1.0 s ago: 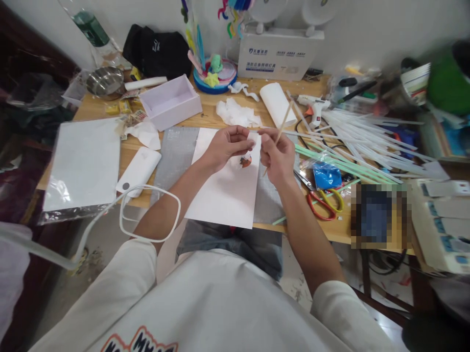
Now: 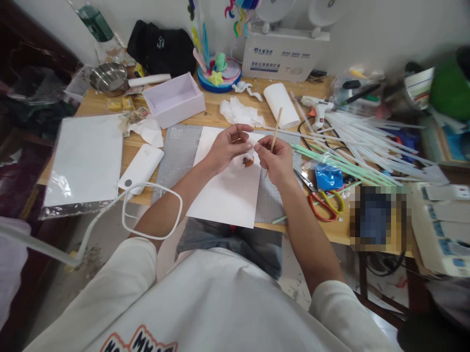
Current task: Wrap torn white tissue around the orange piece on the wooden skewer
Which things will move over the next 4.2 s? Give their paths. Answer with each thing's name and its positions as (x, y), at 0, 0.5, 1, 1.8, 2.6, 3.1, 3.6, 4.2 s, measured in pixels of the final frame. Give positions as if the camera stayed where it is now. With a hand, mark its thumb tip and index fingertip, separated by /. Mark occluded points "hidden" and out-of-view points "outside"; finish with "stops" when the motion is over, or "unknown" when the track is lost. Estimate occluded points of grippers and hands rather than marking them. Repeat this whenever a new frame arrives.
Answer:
wooden skewer: (274, 140) (293, 140) (288, 140) (288, 141) (289, 145) (287, 145) (285, 146) (262, 136)
small torn white tissue piece: (253, 143) (250, 162) (242, 158) (242, 158) (242, 157) (243, 157) (243, 157) (243, 153)
left hand: (255, 146)/(251, 133) (251, 164)/(255, 156) (238, 159)/(244, 155) (243, 158)/(248, 156) (245, 158)/(248, 154) (248, 156)/(249, 151) (248, 155)/(249, 151) (240, 147)/(245, 148)
right hand: (253, 145)/(258, 149) (299, 125)/(277, 141) (269, 137)/(262, 152) (273, 135)/(265, 149) (276, 137)/(266, 152) (267, 141)/(262, 156) (261, 143)/(260, 157) (249, 137)/(252, 152)

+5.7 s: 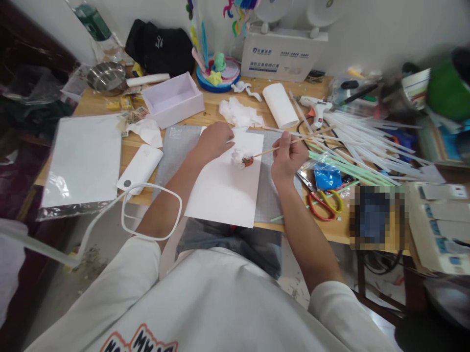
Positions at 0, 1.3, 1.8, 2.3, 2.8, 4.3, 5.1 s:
wooden skewer: (288, 145) (282, 134) (280, 142) (286, 141) hidden (287, 148) (289, 146)
small torn white tissue piece: hidden (257, 141) (240, 146) (243, 159) (242, 160) (238, 156) (238, 156)
left hand: (231, 143)/(231, 144) (256, 136)/(251, 135) (242, 139)/(240, 138) (243, 158)/(244, 157) (243, 158)/(245, 158) (236, 143)/(239, 142) (224, 106)/(226, 109)
right hand: (289, 132)/(272, 149) (269, 133)/(263, 145) (270, 136)/(262, 152) (270, 135)/(262, 149) unknown

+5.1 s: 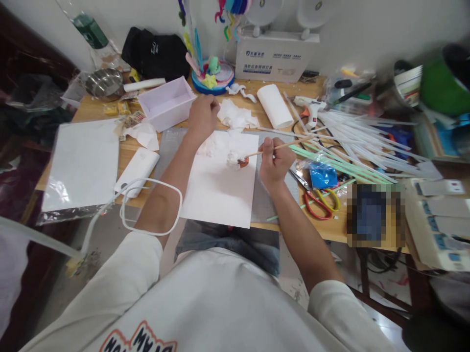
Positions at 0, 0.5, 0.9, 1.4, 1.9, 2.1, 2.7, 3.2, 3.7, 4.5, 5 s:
wooden skewer: (282, 146) (280, 145) (277, 145) (276, 150) (274, 150) (273, 150) (271, 150) (273, 151) stops
left hand: (219, 108)/(221, 111) (237, 161)/(235, 163) (234, 162)/(234, 164) (237, 159)/(238, 161) (236, 157)/(237, 160) (235, 158)/(237, 160) (235, 157)/(237, 160) (231, 157)/(239, 156) (211, 111)/(215, 114) (212, 104)/(216, 108) (236, 150)/(237, 149)
right hand: (269, 139)/(261, 154) (262, 141)/(255, 156) (262, 138)/(256, 154) (264, 143)/(257, 157) (256, 145)/(254, 160) (255, 145)/(254, 161) (254, 145)/(254, 161) (254, 143)/(253, 157) (265, 141)/(257, 153) (266, 140)/(256, 154) unknown

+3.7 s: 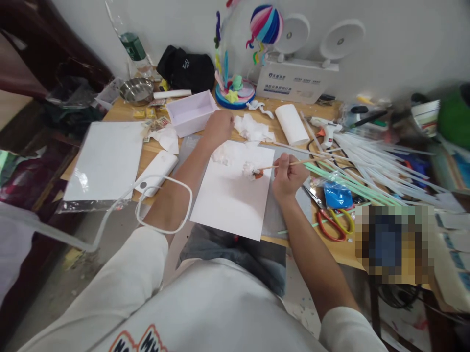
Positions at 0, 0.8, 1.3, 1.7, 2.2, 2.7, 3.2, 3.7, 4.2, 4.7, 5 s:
left hand: (231, 122)/(234, 125) (232, 116)/(235, 120) (254, 161)/(255, 160) (252, 155)/(250, 155) (254, 171)/(256, 171) (253, 169)/(255, 170) (253, 164)/(255, 167) (248, 165)/(254, 164) (246, 164)/(254, 163) (249, 166)/(255, 162) (258, 183)/(255, 158)

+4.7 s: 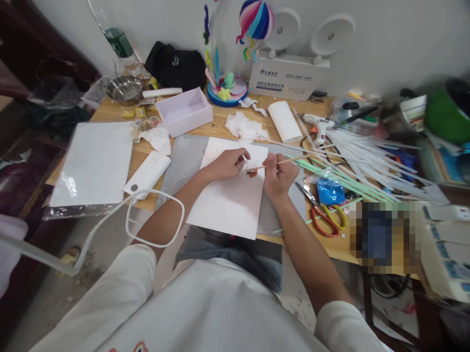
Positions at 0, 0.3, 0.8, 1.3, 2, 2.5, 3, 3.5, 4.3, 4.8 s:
wooden skewer: (288, 161) (289, 161) (287, 160) (285, 162) (286, 163) (290, 164) (291, 162) (289, 160) (297, 166) (288, 163)
small torn white tissue piece: hidden hidden hidden hidden hidden hidden (240, 127) (252, 179) (248, 171) (243, 167)
left hand: (243, 166)/(249, 161) (252, 182)/(249, 157) (249, 183)/(251, 159) (237, 186)/(242, 179) (238, 177)/(243, 171) (228, 124)/(225, 126) (235, 124)/(233, 125) (248, 175)/(250, 176) (242, 167)/(245, 168) (238, 165)/(240, 165)
right hand: (271, 154)/(263, 168) (274, 155)/(265, 169) (268, 155)/(263, 170) (266, 156)/(261, 171) (269, 156)/(262, 170) (274, 156)/(265, 170) (273, 156)/(263, 171) (274, 153)/(265, 167) (283, 157)/(270, 169) (270, 157)/(265, 172)

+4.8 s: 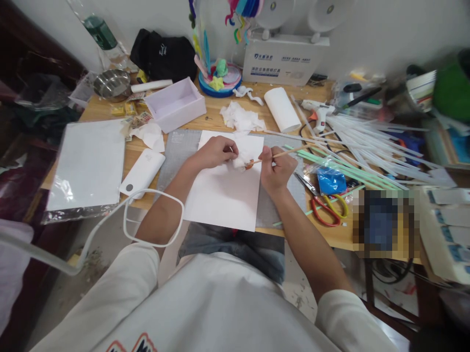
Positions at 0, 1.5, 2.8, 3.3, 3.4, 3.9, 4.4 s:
wooden skewer: (285, 154) (283, 157) (283, 160) (286, 162) (285, 162) (281, 158) (263, 143)
left hand: (234, 158)/(237, 158) (236, 154)/(236, 154) (242, 163)/(240, 162) (238, 159)/(241, 160) (238, 159)/(240, 160) (238, 158)/(240, 159) (238, 148)/(237, 153)
right hand: (266, 148)/(262, 164) (266, 150)/(262, 166) (271, 151)/(263, 165) (271, 154)/(263, 166) (268, 154)/(261, 166) (260, 152)/(259, 167) (247, 143)/(254, 160)

